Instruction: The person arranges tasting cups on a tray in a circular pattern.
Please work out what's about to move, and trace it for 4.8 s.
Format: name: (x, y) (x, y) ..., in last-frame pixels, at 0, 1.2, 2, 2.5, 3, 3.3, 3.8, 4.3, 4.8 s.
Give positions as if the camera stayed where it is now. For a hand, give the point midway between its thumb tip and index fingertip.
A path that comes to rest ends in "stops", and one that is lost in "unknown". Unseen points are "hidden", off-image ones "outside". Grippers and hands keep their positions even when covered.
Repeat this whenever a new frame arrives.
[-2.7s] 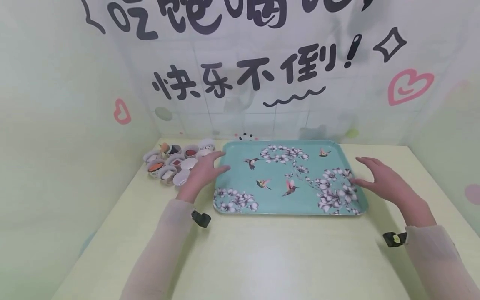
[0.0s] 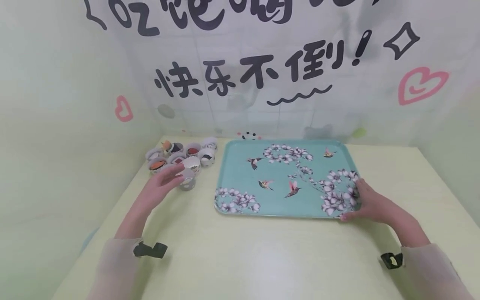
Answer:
pale lavender-gray tasting cup: (187, 180) (187, 180) (186, 181) (191, 182) (196, 180) (199, 176) (219, 165) (253, 157) (275, 150)
left hand: (177, 171) (167, 180) (174, 181) (182, 181) (189, 179) (192, 175) (213, 164) (247, 156) (268, 149)

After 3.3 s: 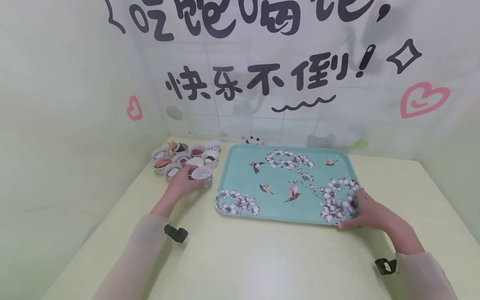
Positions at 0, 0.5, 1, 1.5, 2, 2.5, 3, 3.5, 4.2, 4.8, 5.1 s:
pale lavender-gray tasting cup: (202, 176) (222, 166) (255, 160) (277, 154) (285, 152) stops
left hand: (195, 174) (216, 165) (249, 159) (270, 153) (276, 150) (272, 148) (260, 145) (230, 148) (193, 165) stops

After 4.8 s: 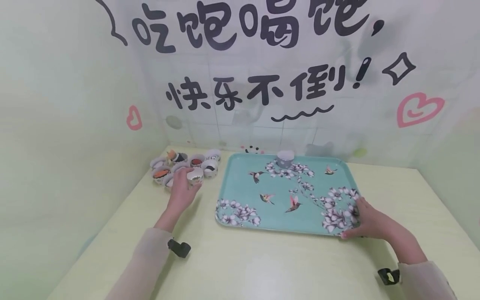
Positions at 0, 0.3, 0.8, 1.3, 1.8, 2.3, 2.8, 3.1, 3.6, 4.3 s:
white tasting cup with green motif: (195, 175) (195, 175) (195, 175) (201, 177) (203, 175) (216, 171) (234, 168) (246, 170) (271, 170) (295, 169)
left hand: (190, 175) (190, 173) (193, 174) (194, 173) (195, 175) (208, 171) (227, 168) (239, 168) (264, 170) (286, 168)

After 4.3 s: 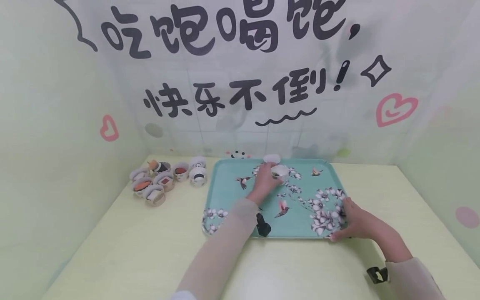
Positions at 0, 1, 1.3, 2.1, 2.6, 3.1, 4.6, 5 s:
left hand: (272, 172) (275, 172) (274, 171) (259, 169) (245, 171) (228, 174) (147, 188) (147, 191)

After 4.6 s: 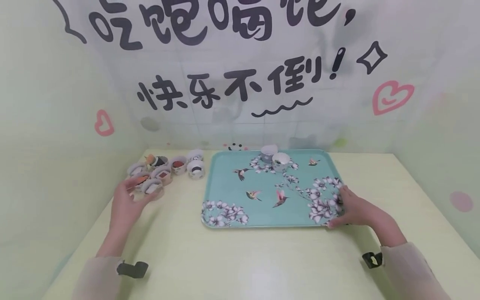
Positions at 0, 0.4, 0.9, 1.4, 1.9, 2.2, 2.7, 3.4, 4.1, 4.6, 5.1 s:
tasting cup with white sushi design: (152, 188) (152, 188) (153, 188) (155, 190) (161, 190) (166, 186) (193, 181) (239, 179) (269, 178) (276, 176) (282, 173)
left hand: (145, 183) (145, 185) (149, 188) (154, 188) (157, 189) (161, 184) (186, 181) (232, 180) (261, 176) (270, 175) (273, 173)

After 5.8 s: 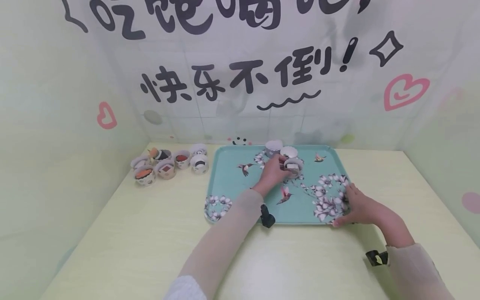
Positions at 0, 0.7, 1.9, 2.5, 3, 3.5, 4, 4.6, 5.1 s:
left hand: (283, 167) (280, 166) (246, 163) (220, 159) (195, 160) (189, 162) stops

